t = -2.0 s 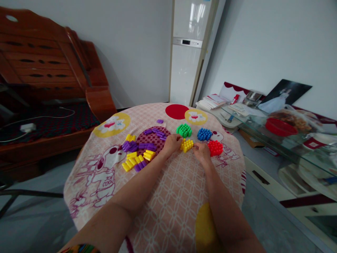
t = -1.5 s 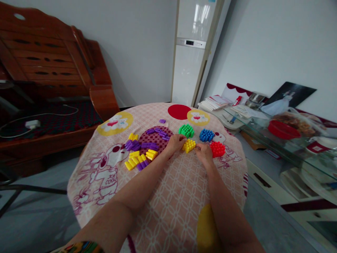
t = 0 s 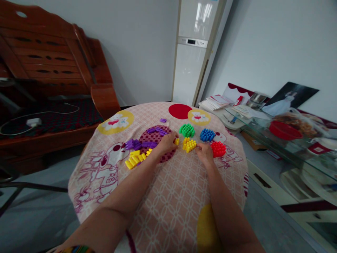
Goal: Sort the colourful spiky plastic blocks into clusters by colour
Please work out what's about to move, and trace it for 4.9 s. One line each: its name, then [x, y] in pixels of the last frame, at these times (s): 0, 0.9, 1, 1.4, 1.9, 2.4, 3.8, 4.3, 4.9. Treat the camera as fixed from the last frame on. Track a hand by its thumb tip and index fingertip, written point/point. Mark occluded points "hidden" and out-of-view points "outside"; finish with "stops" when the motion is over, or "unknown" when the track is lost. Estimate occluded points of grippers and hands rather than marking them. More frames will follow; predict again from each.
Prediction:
yellow spiky block: [150, 150] [150, 150] [150, 150] [150, 150] [172, 148] [186, 148] [186, 148] hidden hidden
left hand: [176, 147]/[178, 139] [179, 147]/[184, 139] [176, 145]/[181, 136] [155, 151]/[155, 148] [168, 148]/[171, 146] [185, 151]/[182, 146] [193, 163]/[190, 163] [154, 146]/[155, 147] [137, 154]/[137, 149]

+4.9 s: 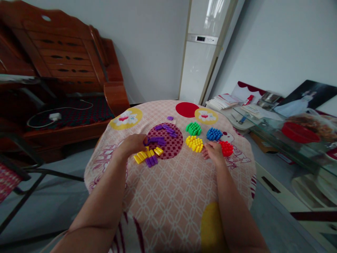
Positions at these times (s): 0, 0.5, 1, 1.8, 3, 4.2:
yellow spiky block: [140, 157] [140, 157] [140, 157] [140, 157] [191, 147] [191, 151]
left hand: [145, 149]/[145, 145] [180, 144]/[181, 145] [184, 148]/[186, 144] [176, 146]/[175, 143] [186, 149]/[192, 147] [187, 154]/[188, 152]

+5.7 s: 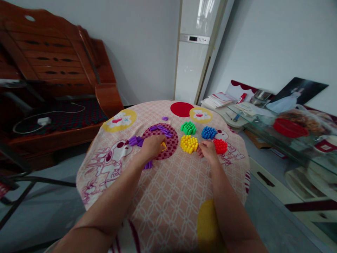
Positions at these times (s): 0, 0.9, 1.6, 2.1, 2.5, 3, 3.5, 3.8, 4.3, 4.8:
yellow spiky block: [164, 145] [195, 148] [193, 151] hidden hidden hidden hidden hidden hidden hidden
yellow spiky block: [147, 155] [147, 155] [151, 155] [171, 148] [187, 152] [197, 143] [183, 146] stops
purple spiky block: [148, 165] [148, 165] [147, 165] [163, 154] [180, 157] [157, 171] stops
left hand: [163, 146]/[165, 145] [196, 151]/[197, 147] [153, 156]/[150, 154] [171, 147]/[169, 145] [187, 150]/[183, 147] [174, 159]/[174, 157] [184, 151]/[183, 147] [177, 149]/[179, 150] [178, 148]/[183, 145] [180, 152]/[181, 145]
right hand: [199, 145]/[198, 147] [199, 145]/[197, 147] [199, 145]/[197, 147] [202, 140]/[200, 143] [189, 147]/[193, 157] [201, 141]/[203, 150] [195, 141]/[195, 149] [202, 138]/[200, 142] [200, 140]/[199, 143] [203, 147]/[201, 150]

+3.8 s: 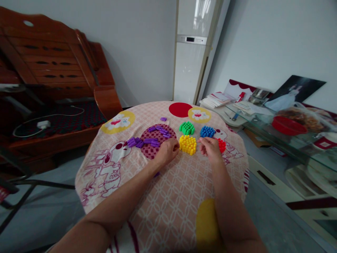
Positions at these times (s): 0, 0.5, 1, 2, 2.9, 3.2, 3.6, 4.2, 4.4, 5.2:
bunch of purple spiky blocks: [160, 130] [160, 130] [160, 130] [160, 130] [159, 142] [154, 156] [152, 152] hidden hidden hidden
clump of purple spiky blocks: [135, 142] [135, 142] [135, 142] [135, 142] [135, 142] [135, 142] [139, 139] [155, 151] [156, 150] hidden
left hand: [175, 149]/[178, 150] [176, 148]/[181, 145] [179, 152]/[180, 145] [163, 127]/[160, 121] [168, 136]/[167, 130] [163, 149]/[162, 144] [142, 140]/[138, 134] [158, 156]/[160, 149] [161, 154]/[162, 148] [187, 164]/[188, 166]
right hand: [200, 138]/[199, 142] [199, 139]/[197, 143] [201, 147]/[200, 150] [199, 160]/[199, 165] [197, 160]/[196, 166] [198, 161]/[198, 168] [198, 161]/[197, 165] [198, 161]/[197, 165] [198, 161]/[197, 165] [188, 167]/[188, 170]

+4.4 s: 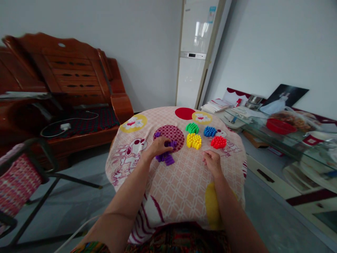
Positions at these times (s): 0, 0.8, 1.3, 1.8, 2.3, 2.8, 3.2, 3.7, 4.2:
purple spiky block: hidden [195, 153] [202, 151] stops
left hand: [172, 148]/[173, 143] [194, 154]/[195, 157] [162, 142]/[160, 142] [176, 143]/[177, 142] [196, 154]/[196, 153] [199, 154]/[199, 152] [172, 159]/[173, 155] [176, 153]/[178, 151] [190, 147]/[192, 146]
right hand: [203, 153]/[202, 157] [195, 158]/[195, 161] [203, 154]/[204, 158] [202, 155]/[203, 158] stops

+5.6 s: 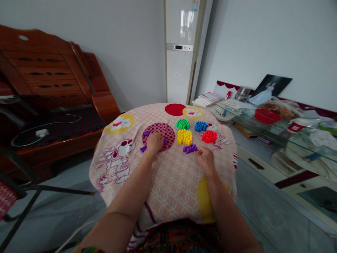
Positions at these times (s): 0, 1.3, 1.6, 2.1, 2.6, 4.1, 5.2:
purple spiky block: hidden [194, 157] [196, 158] [197, 159] [191, 150] stops
small purple spiky block: [146, 134] [146, 134] [146, 134] [146, 134] [146, 134] [161, 133] [185, 140]
left hand: [162, 139]/[163, 136] [191, 155]/[192, 157] [193, 160]/[196, 158] [192, 160]/[198, 160] [190, 154]/[190, 153] [162, 136]/[164, 134] [187, 141]/[189, 140]

